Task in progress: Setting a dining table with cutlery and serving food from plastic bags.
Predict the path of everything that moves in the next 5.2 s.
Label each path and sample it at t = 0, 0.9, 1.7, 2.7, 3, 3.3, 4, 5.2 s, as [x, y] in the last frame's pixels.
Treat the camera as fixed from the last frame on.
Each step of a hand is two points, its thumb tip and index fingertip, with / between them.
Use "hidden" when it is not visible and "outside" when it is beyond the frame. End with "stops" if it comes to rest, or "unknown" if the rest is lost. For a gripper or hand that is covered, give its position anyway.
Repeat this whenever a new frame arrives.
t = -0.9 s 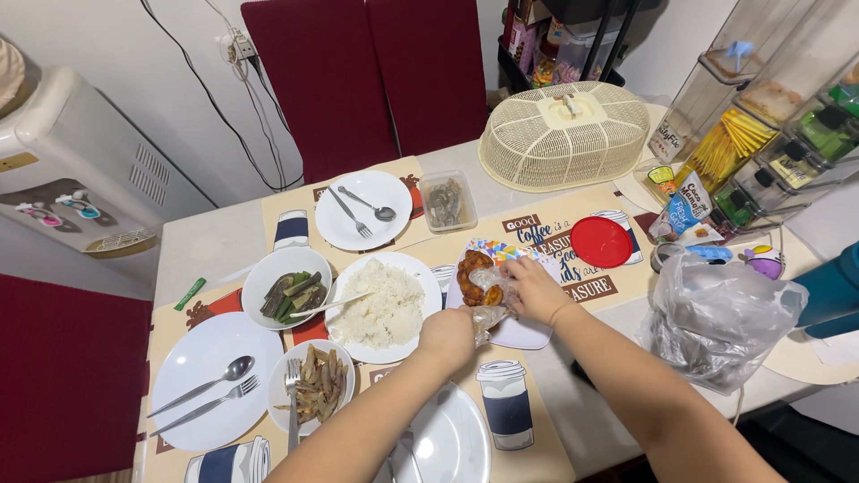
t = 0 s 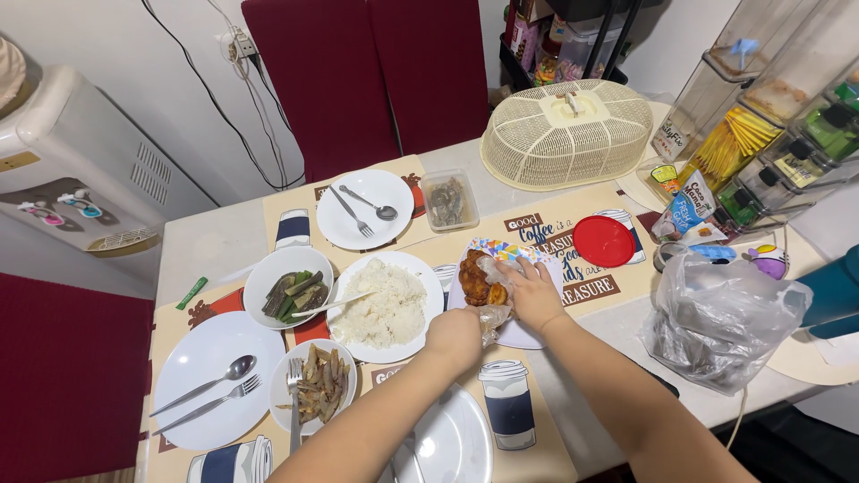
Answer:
pair of wooden skewers: hidden [515, 303] [513, 311] hidden hidden [508, 290] [483, 281] [462, 291]
sauce-stained clear plastic bag: [491, 319] [487, 322] [482, 322] [497, 318] [496, 320] [487, 311] [449, 316] [447, 323]
crumpled clear plastic bag: [494, 271] [520, 267] [514, 263] [495, 290] [501, 287] [518, 265] [551, 242] [549, 274]
glazed fried food pieces: [478, 280] [492, 283] [499, 290] [490, 268] stops
left hand: [484, 340]/[469, 325] [473, 343]/[461, 328] [467, 337]/[457, 322] [476, 322]/[477, 314] [477, 327]/[477, 315] [486, 335]/[479, 323] [428, 323]/[426, 315] [432, 338]/[426, 330]
right hand: [507, 301]/[508, 288] [534, 282]/[525, 265] [529, 285]/[511, 263] [512, 296]/[494, 284] [514, 296]/[500, 282] [529, 275]/[518, 258] [558, 242]/[559, 242] [562, 276]/[550, 279]

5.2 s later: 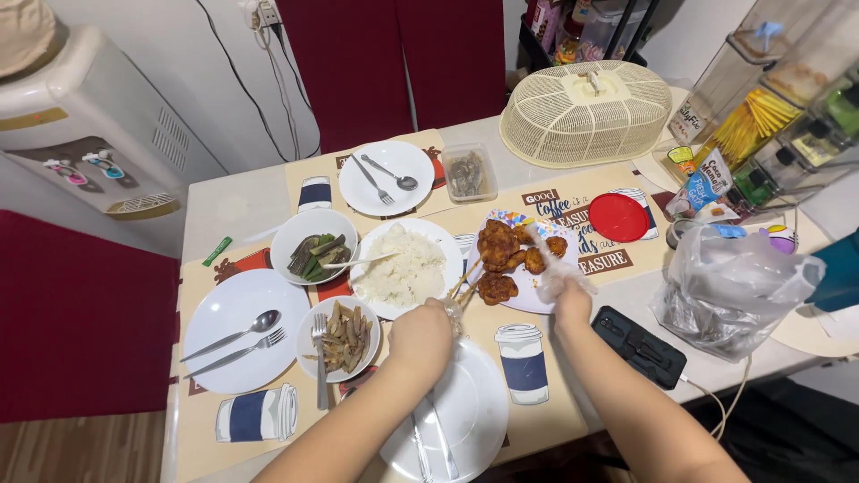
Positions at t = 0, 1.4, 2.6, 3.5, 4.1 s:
pair of wooden skewers: [468, 283] outside outside outside outside
sauce-stained clear plastic bag: [451, 314] outside outside outside outside
crumpled clear plastic bag: [557, 274] outside outside outside outside
left hand: [434, 327]/[430, 318] outside outside outside outside
right hand: [570, 277]/[557, 278] outside outside outside outside

